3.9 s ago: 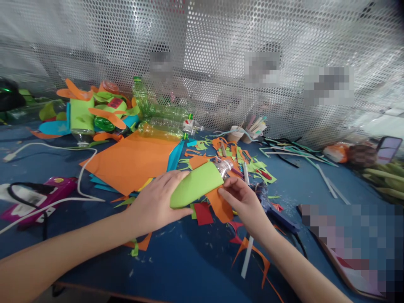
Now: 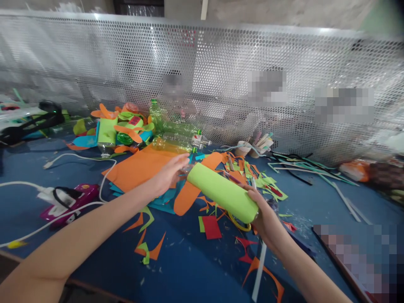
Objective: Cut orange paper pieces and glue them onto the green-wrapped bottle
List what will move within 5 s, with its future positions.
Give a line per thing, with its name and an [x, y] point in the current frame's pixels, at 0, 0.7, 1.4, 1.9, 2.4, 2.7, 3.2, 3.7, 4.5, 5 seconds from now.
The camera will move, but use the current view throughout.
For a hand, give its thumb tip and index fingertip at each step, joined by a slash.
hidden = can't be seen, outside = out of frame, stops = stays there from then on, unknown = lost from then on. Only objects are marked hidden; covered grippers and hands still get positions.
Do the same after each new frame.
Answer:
green-wrapped bottle with orange paper wings: [220, 191] [198, 165] [201, 162] stops
orange paper sheet: [155, 168] [155, 168] [155, 168] [157, 168] [210, 214] [204, 204] [200, 201] [200, 198] [202, 202] [201, 203]
left hand: [188, 159]/[190, 156] [179, 157]/[178, 157] [175, 192]/[175, 177] [166, 180]/[171, 178] [195, 241]/[210, 239] [189, 231]/[198, 228] [188, 233]/[188, 234] [185, 217]/[190, 209] [182, 221]/[183, 222] [184, 227]/[188, 219]
right hand: [248, 188]/[238, 186] [235, 196]/[235, 186] [227, 204]/[226, 195] [227, 204]/[224, 199] [225, 219]/[220, 194] [226, 230]/[213, 222] [220, 237]/[216, 236] [219, 220]/[221, 216] [223, 230]/[221, 228] [223, 229]/[220, 225]

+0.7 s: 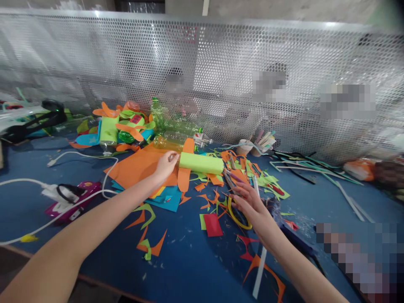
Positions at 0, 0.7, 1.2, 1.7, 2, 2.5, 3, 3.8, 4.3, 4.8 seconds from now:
orange paper sheet: [155, 167] [155, 167] [158, 166] [211, 211] [205, 202] [202, 199] [202, 195] [203, 200] stops
left hand: [180, 155]/[179, 155] [176, 189]/[176, 175] [167, 178]/[173, 176] [196, 238]/[211, 236] [191, 228]/[200, 225] [190, 230]/[189, 231] [187, 214]/[191, 207] [184, 218]/[184, 220] [185, 224]/[189, 217] [185, 219]/[193, 209]
right hand: [237, 194]/[236, 184] [228, 201]/[227, 193] [228, 201]/[225, 197] [226, 217]/[222, 192] [227, 228]/[214, 219] [221, 234]/[217, 233] [220, 217]/[223, 214] [224, 228]/[222, 226] [224, 227]/[221, 223] [223, 226]/[223, 219]

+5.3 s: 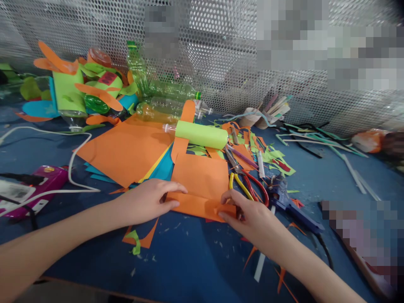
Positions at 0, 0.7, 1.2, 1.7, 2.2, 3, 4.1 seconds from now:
left hand: [178, 202]/[186, 193] [179, 201]/[186, 191] [180, 200]/[185, 188] [180, 204]/[186, 189] [179, 212]/[165, 216] [179, 207]/[171, 206] [178, 205]/[185, 201]
right hand: [226, 212]/[224, 206] [225, 211]/[225, 207] [224, 209]/[226, 210] [224, 210]/[225, 204] [225, 218]/[226, 228] [221, 210]/[237, 223] [220, 211]/[231, 218]

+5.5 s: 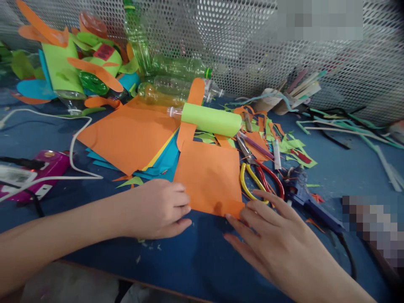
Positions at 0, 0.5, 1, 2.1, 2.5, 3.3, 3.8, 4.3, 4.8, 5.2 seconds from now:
orange paper sheet: [208, 178] [208, 180] [208, 177] [207, 183] [232, 159] [217, 158] [251, 165] [237, 142] [233, 149] [220, 144]
left hand: [191, 221]/[185, 216] [174, 199]/[152, 212] [192, 216]/[193, 219] [179, 208]/[183, 191] [172, 155]/[175, 124] [196, 159]/[200, 138] [224, 168]/[241, 164] [213, 146]/[214, 131] [238, 170]/[231, 142] [229, 179]/[225, 152]
right hand: [231, 230]/[232, 225] [258, 236]/[245, 234] [215, 228]/[201, 213] [225, 217]/[216, 201] [260, 196]/[259, 188] [258, 177]/[261, 174] [292, 168]/[290, 164] [280, 168]/[278, 159] [284, 174]/[283, 155] [273, 170]/[270, 155]

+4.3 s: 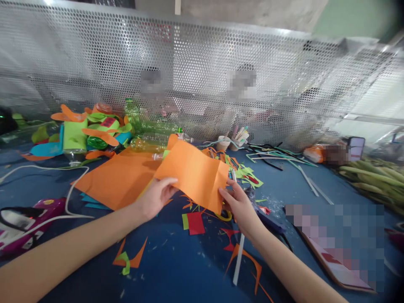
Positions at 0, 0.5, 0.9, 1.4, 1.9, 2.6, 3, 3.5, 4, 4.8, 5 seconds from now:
orange paper sheet: [194, 174] [193, 179] [187, 177] [170, 167] [163, 165] [164, 141] [169, 144] [173, 150] [176, 150] stops
scissors with red and yellow handles: [223, 210] [223, 210] [223, 210] [217, 193] [222, 182] [220, 204] [218, 207] [220, 207] stops
left hand: [179, 178]/[181, 169] [195, 191]/[193, 174] [194, 200]/[192, 182] [181, 186]/[187, 183] [181, 180]/[183, 174] [183, 153]/[183, 147] [189, 159]/[191, 154] [196, 166]/[192, 153] [198, 168]/[194, 153] stops
right hand: [219, 187]/[222, 182] [218, 189]/[221, 179] [217, 189]/[217, 180] [217, 199]/[223, 200] [217, 190]/[218, 196] [225, 193]/[209, 208] [216, 208]/[211, 222] [218, 208]/[208, 215] [220, 206]/[211, 216] [222, 209]/[214, 219] [221, 209]/[214, 218]

